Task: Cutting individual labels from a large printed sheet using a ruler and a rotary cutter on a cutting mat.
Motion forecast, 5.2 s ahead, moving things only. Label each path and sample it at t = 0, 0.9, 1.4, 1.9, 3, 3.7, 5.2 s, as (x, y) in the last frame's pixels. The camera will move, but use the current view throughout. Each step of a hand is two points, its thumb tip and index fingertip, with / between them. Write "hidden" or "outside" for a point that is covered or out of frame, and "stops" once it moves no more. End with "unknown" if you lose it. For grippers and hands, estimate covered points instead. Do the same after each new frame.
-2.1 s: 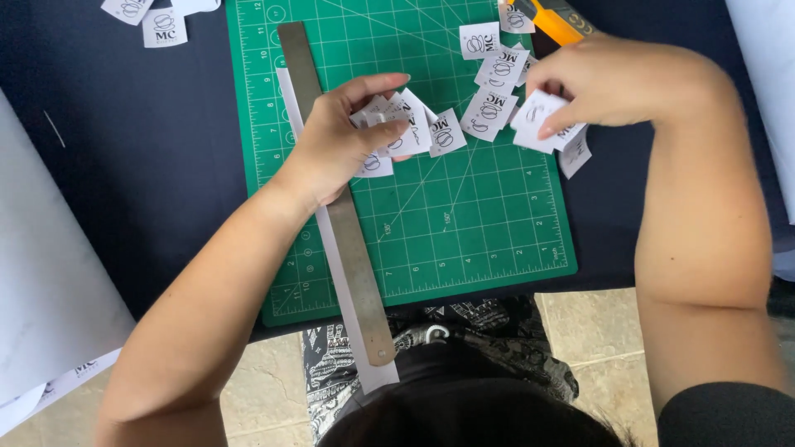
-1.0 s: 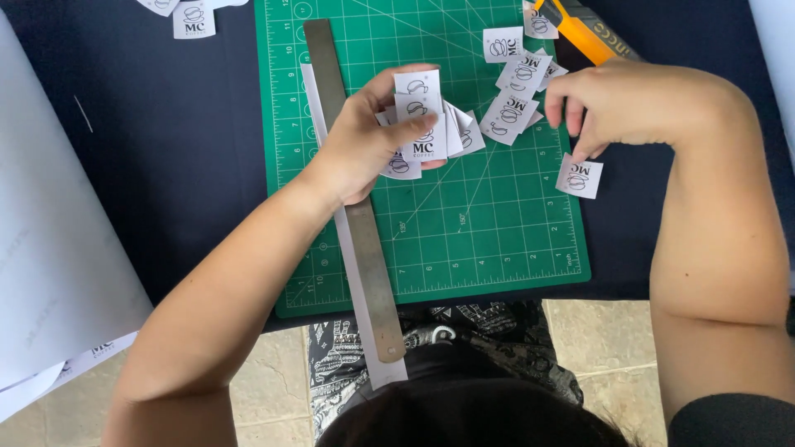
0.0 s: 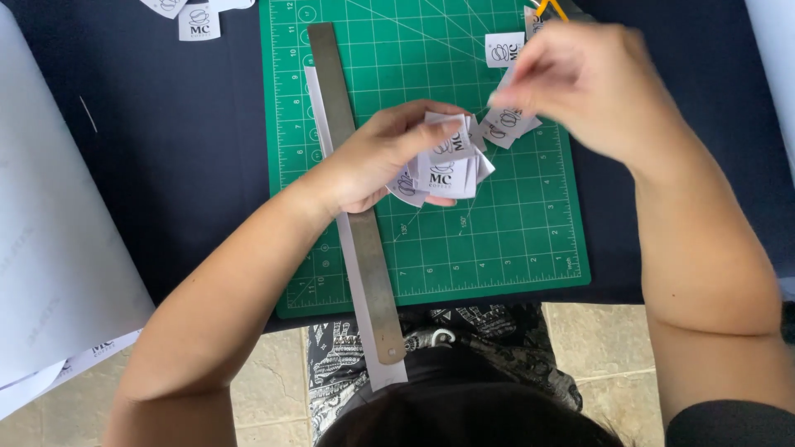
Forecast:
stack of small white labels: (445, 158) (442, 174) (447, 179) (441, 170) (415, 160) (435, 165) (438, 161)
small white MC label: (534, 21) (534, 21) (534, 21) (534, 21) (505, 50) hidden hidden
small white MC label: (503, 50) (484, 64) (484, 62) (484, 62) (484, 62) hidden hidden
small white MC label: (504, 82) (468, 90) (459, 79) (459, 79) (459, 79) (463, 118) hidden
small white MC label: (506, 124) (486, 125) (480, 130) (469, 127) (460, 142) (472, 166) hidden
left hand: (453, 129)/(469, 121) (454, 180)/(436, 100) (457, 193)/(450, 143) (451, 181)/(439, 135) (427, 174)/(405, 67) (442, 193)/(391, 61) (432, 190)/(428, 130)
right hand: (498, 105)/(514, 84) (479, 161)/(491, 99) (476, 163)/(466, 125) (477, 116)/(469, 97) (497, 52)/(492, 51) (443, 122)/(434, 109) (449, 202)/(451, 134)

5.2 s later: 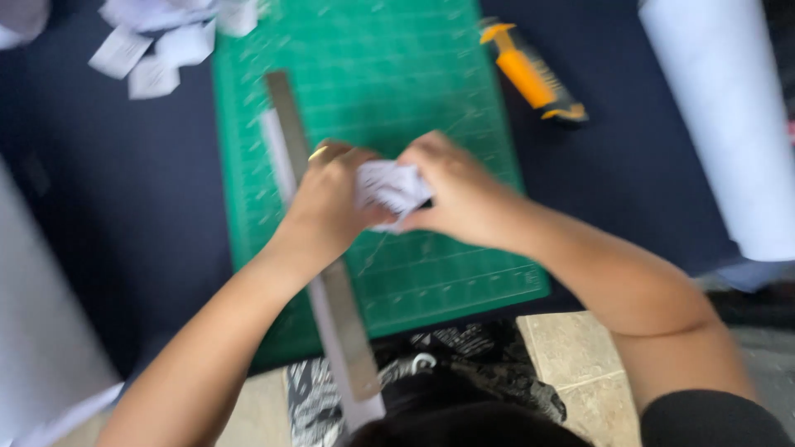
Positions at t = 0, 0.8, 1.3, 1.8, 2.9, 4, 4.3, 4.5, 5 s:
stack of small white labels: (391, 191) (388, 169) (380, 151) (387, 148) (398, 144) (386, 160) (400, 123) (408, 108) (389, 137)
left hand: (389, 219)/(379, 163) (399, 196)/(378, 116) (369, 153)/(370, 108) (357, 127)/(366, 98) (390, 149)/(377, 109) (381, 146)/(359, 125) (401, 164)/(361, 123) (403, 167)/(384, 132) (387, 172)/(370, 112)
right hand: (405, 229)/(400, 166) (395, 182)/(382, 142) (378, 166)/(377, 122) (373, 165)/(374, 124) (386, 155)/(388, 111) (386, 174)/(366, 117) (397, 134)/(401, 61) (405, 114)/(415, 49) (384, 146)/(375, 88)

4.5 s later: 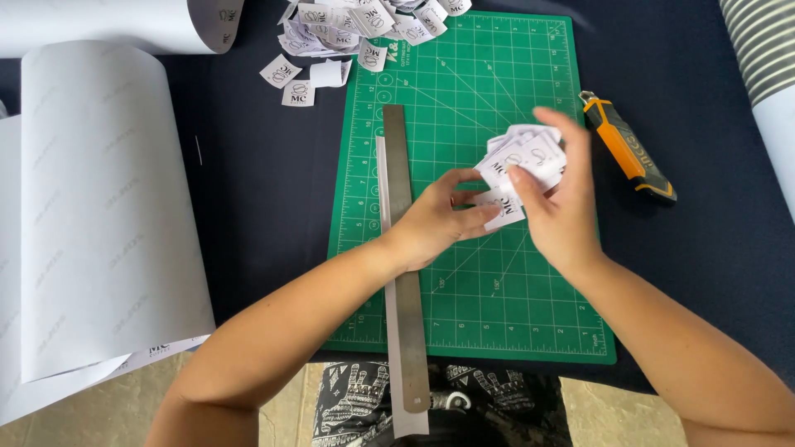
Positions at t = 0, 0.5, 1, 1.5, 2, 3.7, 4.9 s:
stack of small white labels: (523, 160) (495, 181) (502, 184) (488, 186) (488, 181) hidden hidden
steel ruler: (405, 252) (405, 252) (405, 252) (405, 252) (405, 252) (405, 252) (453, 203)
long white paper strip: (390, 287) (390, 287) (390, 287) (390, 287) (390, 287) (390, 287) (440, 210)
left hand: (500, 209)/(485, 175) (485, 211)/(478, 156) (491, 170)/(493, 155) (486, 169)/(488, 156) (496, 180)/(493, 165) (196, 142)/(181, 122) (92, 343)/outside
right hand: (518, 165)/(544, 113) (490, 187)/(498, 138) (493, 187)/(505, 141) (477, 204)/(502, 146) (478, 208)/(499, 150) (433, 317)/(417, 271) (503, 287)/(496, 266)

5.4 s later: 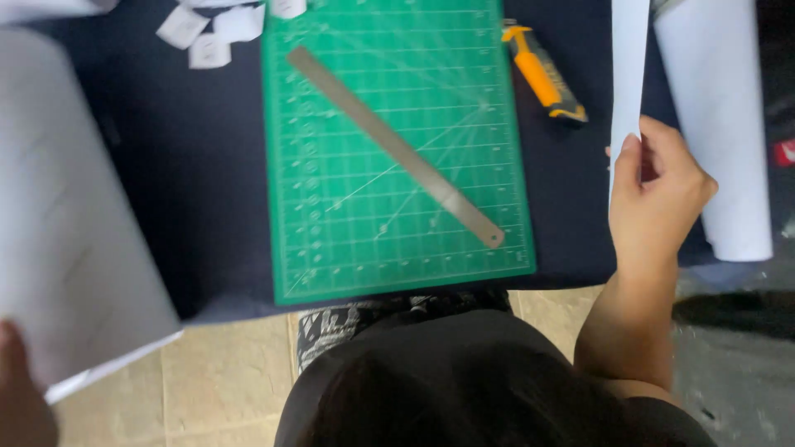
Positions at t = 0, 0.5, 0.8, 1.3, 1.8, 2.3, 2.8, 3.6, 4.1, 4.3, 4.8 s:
steel ruler: (395, 147) (395, 147) (375, 139) (407, 171) (421, 186) (440, 180) (545, 116) (467, 157) (460, 134) (438, 137) (437, 149)
long white paper strip: (627, 75) (610, 146) stops
large printed label sheet: (62, 211) (39, 237) (18, 260) (96, 276) (109, 270) (128, 250) (143, 233) (224, 201) stops
right hand: (635, 139)/(629, 126) (486, 199)/(493, 161) (440, 215)/(429, 181) (495, 255)/(480, 233) (491, 294)/(484, 235) (516, 256)/(510, 240) (636, 205)/(618, 196) (526, 274)/(503, 226) (529, 227)/(505, 197) (522, 230)/(497, 202) (526, 229)/(501, 205)

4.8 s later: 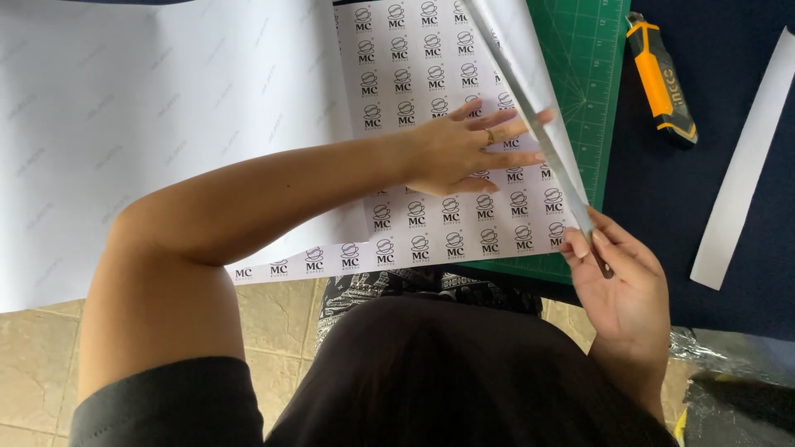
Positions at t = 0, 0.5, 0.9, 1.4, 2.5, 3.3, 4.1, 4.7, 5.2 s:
steel ruler: (537, 130) (608, 127) (507, 121) (483, 143) (470, 139) (462, 139) (466, 141) stops
large printed label sheet: (311, 130) (321, 134) (322, 134) (328, 131) (349, 135) (343, 134) (345, 142) stops
left hand: (499, 189)/(544, 158) (492, 162)/(478, 80) (452, 130)/(455, 64) (504, 156)/(479, 55) (481, 154)/(462, 37) (472, 158)/(461, 40) (479, 158)/(465, 31) stops
right hand: (600, 236)/(580, 206) (608, 230)/(613, 199) (587, 243)/(581, 209) (538, 236)/(537, 208) (558, 198)/(585, 144) (601, 178)/(632, 122) (479, 252)/(537, 173) (483, 247)/(536, 173) (484, 248)/(535, 175)

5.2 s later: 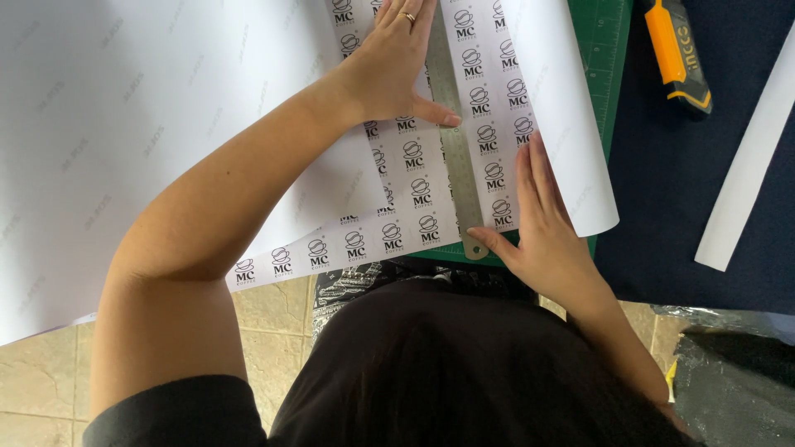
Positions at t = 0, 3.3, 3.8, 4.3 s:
large printed label sheet: (311, 124) (329, 138) (288, 121) (272, 126)
orange and black utility knife: (676, 52) (676, 52) (626, 37) (565, 18)

